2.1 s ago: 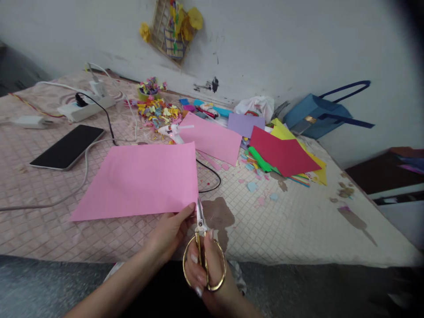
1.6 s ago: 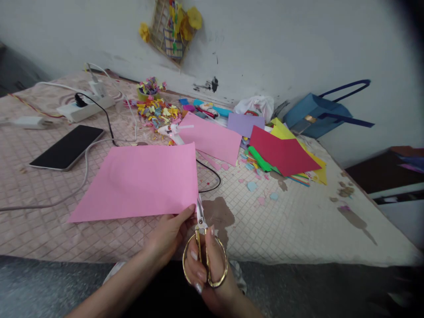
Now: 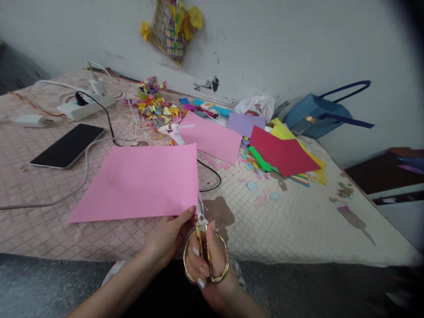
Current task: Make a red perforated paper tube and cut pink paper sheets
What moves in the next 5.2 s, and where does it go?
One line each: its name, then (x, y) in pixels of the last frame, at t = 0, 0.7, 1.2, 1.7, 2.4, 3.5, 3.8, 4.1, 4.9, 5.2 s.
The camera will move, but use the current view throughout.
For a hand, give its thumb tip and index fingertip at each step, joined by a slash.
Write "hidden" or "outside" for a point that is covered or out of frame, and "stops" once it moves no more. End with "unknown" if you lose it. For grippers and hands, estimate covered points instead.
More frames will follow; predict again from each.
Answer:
large pink paper sheet: (146, 180) (146, 181) (146, 182) (146, 182) (146, 185) (145, 186) (144, 186) (144, 188) (152, 196) (158, 201)
gold-handled scissors: (203, 228) (202, 227) (202, 225) (201, 225) (202, 223) (201, 224) (215, 247) (245, 211) (215, 179) (217, 177)
left hand: (198, 207)/(198, 212) (200, 209)/(199, 211) (199, 210)/(200, 217) (200, 211)/(200, 218) (200, 214)/(200, 226) (200, 217)/(203, 222) (196, 214)/(195, 215) (195, 221)/(192, 224) (169, 272)/(178, 259) (192, 170)/(195, 159)
right hand: (219, 222)/(195, 251) (217, 220)/(194, 250) (217, 219)/(194, 249) (211, 217)/(192, 247) (216, 217)/(192, 245) (216, 218)/(191, 247) (226, 240)/(207, 285) (241, 212)/(230, 229) (204, 187)/(211, 195) (208, 188)/(213, 195)

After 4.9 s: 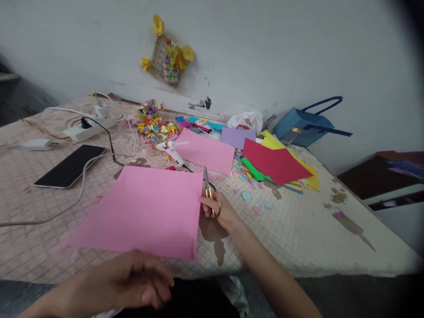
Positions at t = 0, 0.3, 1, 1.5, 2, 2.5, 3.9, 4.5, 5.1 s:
large pink paper sheet: (149, 210) (155, 215) (161, 228) (159, 225) (157, 227) (156, 228) (156, 231) stops
gold-handled scissors: (209, 191) (211, 189) (217, 186) (230, 205) (240, 220) (239, 229) (236, 229) (233, 225) (239, 240)
left hand: (164, 285)/(173, 273) (187, 184)/(189, 173) (189, 182)/(186, 181) (183, 175)/(176, 179) (181, 175)/(176, 176) (181, 175)/(175, 175) (181, 177)/(178, 178) (182, 177)/(180, 179) (181, 175)/(176, 178)
right hand: (199, 199)/(206, 207) (202, 200)/(208, 207) (210, 189)/(210, 197) (226, 212)/(232, 210) (249, 218)/(236, 245) (245, 224)/(239, 259) (241, 224)/(239, 259) (236, 219)/(235, 252) (248, 238)/(237, 266)

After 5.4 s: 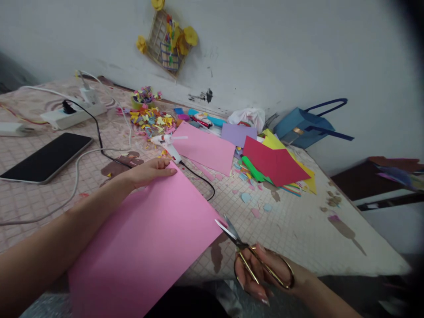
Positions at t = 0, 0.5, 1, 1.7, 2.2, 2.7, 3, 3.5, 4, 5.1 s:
gold-handled scissors: (243, 247) (241, 240) (239, 232) (228, 227) (226, 226) (229, 229) (235, 227) (242, 223) (244, 222) (230, 214)
left hand: (178, 173)/(172, 175) (179, 175)/(175, 177) (178, 176)/(176, 177) (178, 177)/(177, 179) (178, 177)/(175, 180) (178, 176)/(178, 179) (179, 175)/(176, 178) (179, 172)/(175, 175) (177, 169)/(174, 170) (177, 205)/(183, 202)
right hand: (253, 241)/(240, 285) (250, 230)/(240, 277) (245, 222)/(238, 267) (233, 216)/(227, 255) (230, 217)/(226, 250) (233, 217)/(228, 253) (238, 218)/(235, 256) (246, 235)/(249, 229) (248, 230)/(251, 224) (234, 220)/(235, 215)

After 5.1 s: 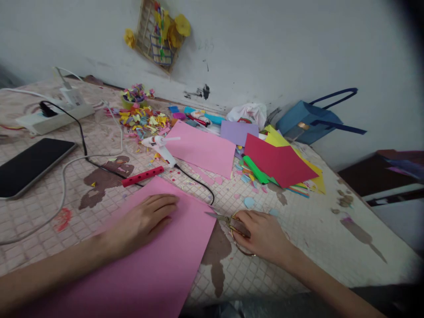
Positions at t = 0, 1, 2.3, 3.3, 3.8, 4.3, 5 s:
large pink paper sheet: (136, 260) (134, 248) (131, 248) (137, 248) (142, 238) (134, 242) (133, 242)
gold-handled scissors: (233, 223) (216, 204) (225, 211) (219, 199) (229, 194) (230, 216) (233, 211)
left hand: (170, 217)/(179, 212) (180, 189)/(181, 190) (174, 192)/(176, 197) (172, 193)/(173, 197) (167, 174)/(162, 177) (165, 173)/(160, 176) (163, 171)/(158, 173)
right hand: (237, 230)/(238, 225) (218, 208)/(220, 202) (226, 215)/(230, 227) (211, 211)/(219, 215) (222, 206)/(228, 212) (238, 220)/(236, 236) (234, 214)/(239, 228)

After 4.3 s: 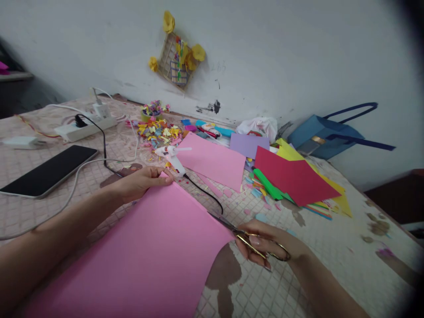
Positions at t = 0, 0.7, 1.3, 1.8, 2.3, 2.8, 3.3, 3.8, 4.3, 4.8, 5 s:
large pink paper sheet: (139, 253) (138, 252) (136, 250) (136, 251) (140, 254) (142, 254) (140, 257) (126, 256) (127, 259) stops
gold-handled scissors: (240, 233) (244, 228) (246, 228) (246, 227) (242, 231) (240, 210) (227, 218) (222, 217) (218, 227) (224, 243) (227, 246)
left hand: (175, 181)/(170, 184) (173, 180)/(168, 181) (173, 178)/(167, 181) (172, 178)/(167, 181) (176, 183)/(171, 184) (177, 183)/(171, 185) (182, 189)/(175, 196) (179, 181)/(172, 186) (182, 187)/(177, 189) (179, 186)/(175, 187) (178, 185)/(174, 187)
right hand: (250, 239)/(247, 258) (245, 231)/(250, 248) (249, 230)/(254, 247) (250, 230)/(254, 246) (246, 231)/(246, 253) (233, 221)/(233, 225) (216, 232)/(224, 238) (209, 229)/(216, 239) (214, 230)/(210, 247) (237, 231)/(224, 286) (240, 233)/(228, 290)

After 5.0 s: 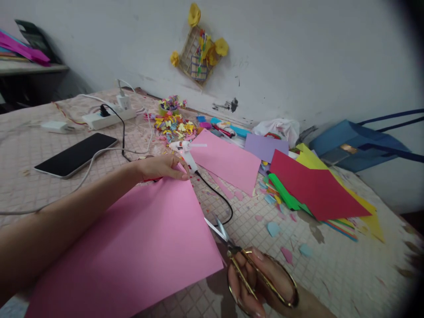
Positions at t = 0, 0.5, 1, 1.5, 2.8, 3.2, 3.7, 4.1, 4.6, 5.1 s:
gold-handled scissors: (235, 251) (235, 252) (238, 255) (238, 257) (233, 257) (234, 262) (240, 271) (242, 275) (234, 261) (236, 268)
right hand: (251, 240)/(233, 298) (251, 241)/(232, 301) (254, 244)/(237, 302) (253, 246)/(235, 307) (250, 250)/(232, 303) (253, 255)/(234, 311) (261, 266)/outside (262, 268)/outside (251, 255)/(232, 310) (254, 262)/outside

